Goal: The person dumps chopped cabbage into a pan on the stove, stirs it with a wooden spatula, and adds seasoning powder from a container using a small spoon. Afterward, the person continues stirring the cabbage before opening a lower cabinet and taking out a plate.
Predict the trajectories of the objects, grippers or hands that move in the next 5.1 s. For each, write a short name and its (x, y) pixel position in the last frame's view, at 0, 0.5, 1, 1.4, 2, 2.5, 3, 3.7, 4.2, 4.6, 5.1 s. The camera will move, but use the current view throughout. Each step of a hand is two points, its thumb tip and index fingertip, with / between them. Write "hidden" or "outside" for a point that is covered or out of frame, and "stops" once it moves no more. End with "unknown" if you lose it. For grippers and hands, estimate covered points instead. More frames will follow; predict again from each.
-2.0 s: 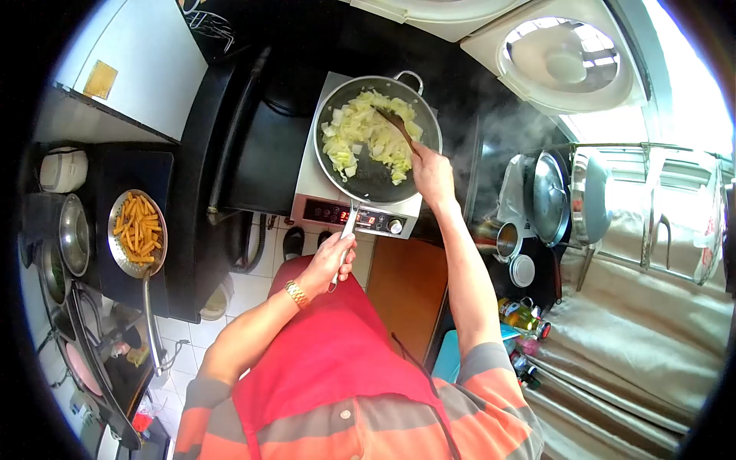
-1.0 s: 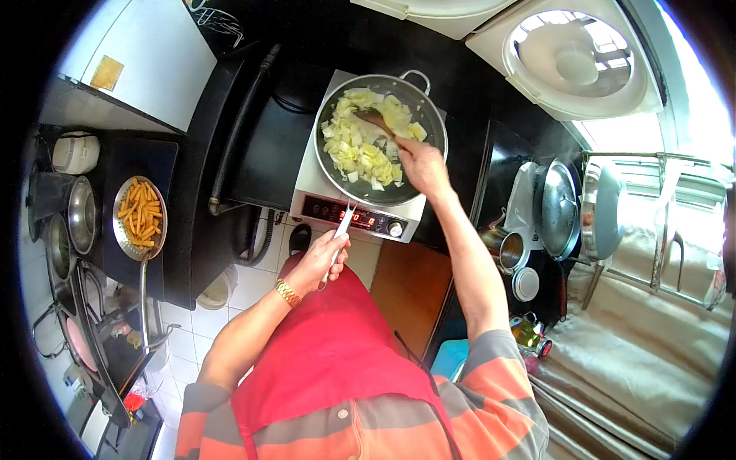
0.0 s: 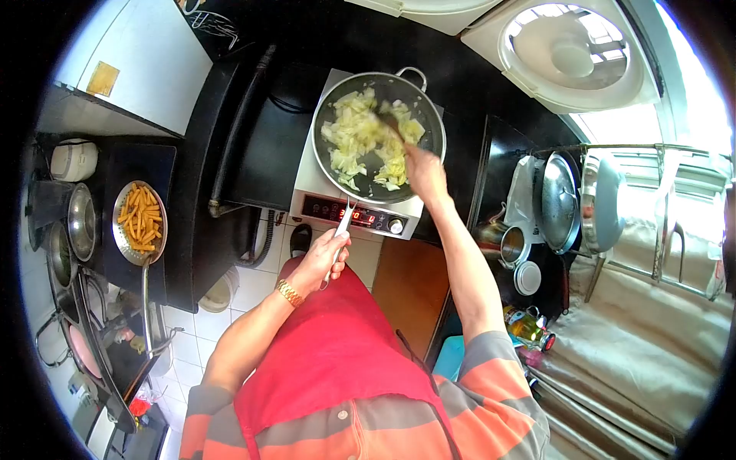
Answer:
wooden spatula: (397, 132) (413, 165) (386, 156) (388, 171) (417, 163) (413, 148) (399, 139) (392, 193) (393, 133) (436, 175) (386, 126)
right hand: (411, 155)/(410, 144) (435, 184)/(429, 172) (402, 172)/(398, 160) (409, 195)/(405, 183) (437, 182)/(432, 171) (441, 172)/(432, 159) (421, 159)/(415, 146) (421, 208)/(415, 199) (412, 157)/(409, 148) (454, 189)/(448, 178) (405, 147)/(401, 136)

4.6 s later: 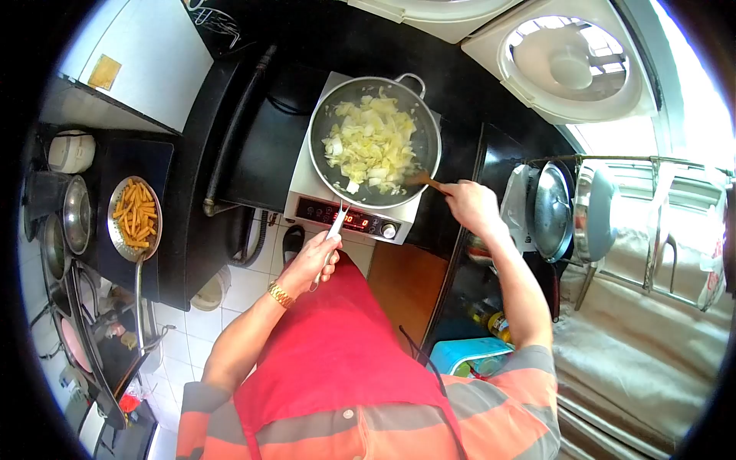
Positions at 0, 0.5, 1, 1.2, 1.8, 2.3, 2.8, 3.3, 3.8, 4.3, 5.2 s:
wooden spatula: (430, 182) (382, 132) (391, 181) (408, 138) (443, 164) (434, 187) (370, 139) (372, 188) (394, 190) (390, 121) (431, 174)
chopped cabbage: (371, 143) (364, 138) (372, 142) (370, 136) (367, 150) (361, 147) (358, 142) (364, 147) (368, 137) (365, 129) (356, 148)
right hand: (448, 196)/(442, 185) (401, 153)/(397, 141) (412, 198)/(408, 187) (428, 165)/(425, 155) (461, 184)/(452, 173) (455, 199)/(448, 188) (393, 159)/(389, 147) (402, 204)/(396, 195) (417, 210)/(414, 199) (405, 149)/(403, 135) (452, 191)/(444, 179)

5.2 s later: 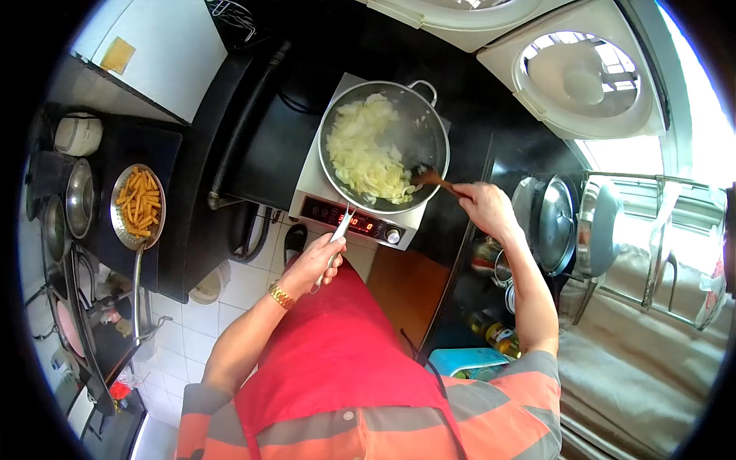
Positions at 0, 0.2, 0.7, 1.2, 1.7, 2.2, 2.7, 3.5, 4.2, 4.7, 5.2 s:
wooden spatula: (439, 182) (408, 187) (381, 138) (391, 187) (402, 148) (408, 175) (412, 163) (388, 200) (428, 171) (423, 177) (397, 149)
chopped cabbage: (366, 151) (364, 145) (364, 139) (376, 146) (382, 137) (373, 143) (373, 149) (369, 147) (373, 153) (371, 145) (372, 131)
right hand: (459, 199)/(452, 188) (429, 203)/(424, 191) (404, 163)/(401, 151) (414, 202)/(410, 192) (420, 179)/(416, 168) (429, 191)/(424, 180) (433, 183)/(428, 170) (412, 217)/(408, 206) (448, 191)/(444, 180) (444, 195)/(439, 183) (415, 172)/(413, 161)

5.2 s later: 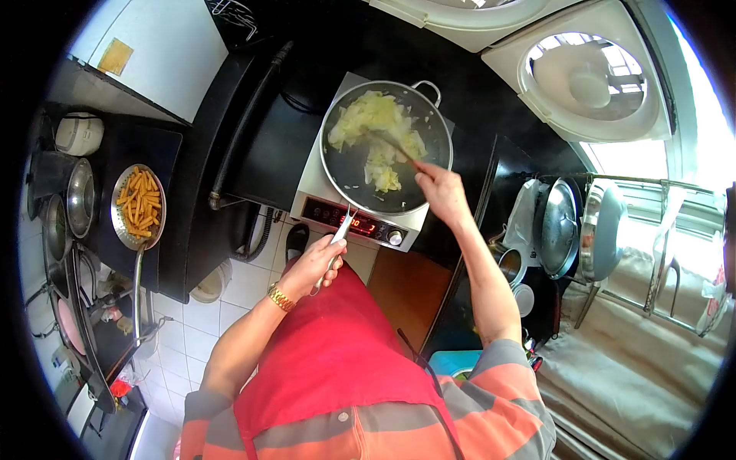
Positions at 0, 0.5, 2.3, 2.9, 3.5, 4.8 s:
wooden spatula: (400, 151) (429, 167) (374, 141) (403, 215) (404, 148) (398, 136)
chopped cabbage: (375, 132) (376, 152) (373, 148) (386, 154) (383, 147) (366, 142)
right hand: (418, 174)/(416, 163) (450, 188)/(446, 176) (388, 167)/(388, 155) (426, 232)/(421, 221) (422, 173)/(421, 162) (424, 161)/(417, 146)

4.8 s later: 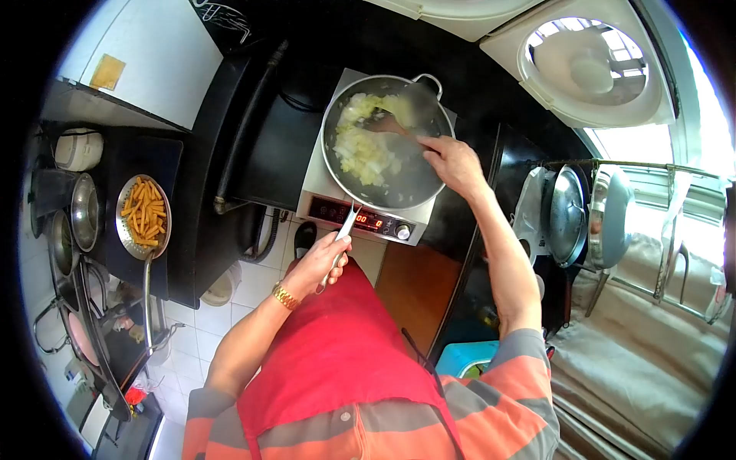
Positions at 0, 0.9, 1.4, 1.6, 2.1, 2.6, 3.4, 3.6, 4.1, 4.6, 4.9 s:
wooden spatula: (400, 130) (419, 139) (455, 182) (427, 170) (384, 179) (406, 142) (426, 167) (439, 173) (414, 147) (372, 142) (391, 152)
chopped cabbage: (368, 138) (383, 139) (381, 150) (379, 148) (376, 131) (385, 137) (383, 149) (384, 149) (375, 150) (373, 147) (381, 160)
right hand: (427, 155)/(420, 140) (436, 168)/(434, 156) (472, 197)/(466, 184) (449, 190)/(442, 177) (406, 203)/(403, 192) (421, 166)/(421, 155) (437, 187)/(438, 176) (438, 197)/(441, 186) (416, 165)/(416, 153) (385, 164)/(385, 150) (414, 176)/(406, 162)

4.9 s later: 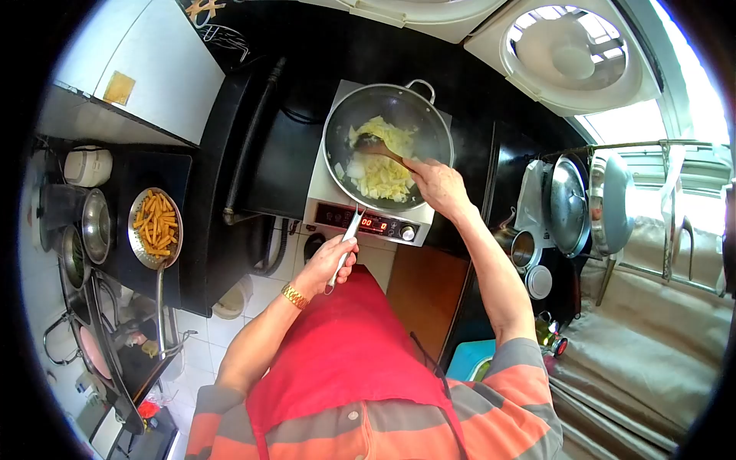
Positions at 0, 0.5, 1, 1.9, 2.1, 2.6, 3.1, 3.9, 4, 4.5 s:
wooden spatula: (389, 154) (383, 183) (398, 189) (431, 183) (427, 160) (412, 154) (398, 153) (444, 190) (420, 185) (383, 180)
chopped cabbage: (379, 162) (384, 153) (384, 151) (386, 150) (379, 141) (372, 138) (376, 129) (379, 153) (378, 151) (378, 140)
right hand: (412, 175)/(403, 163) (420, 206)/(406, 191) (418, 212)/(415, 202) (451, 197)/(445, 189) (451, 185)/(445, 172) (440, 177)/(432, 163) (419, 176)/(416, 165) (461, 202)/(455, 193) (445, 196)/(439, 186) (407, 202)/(404, 192)

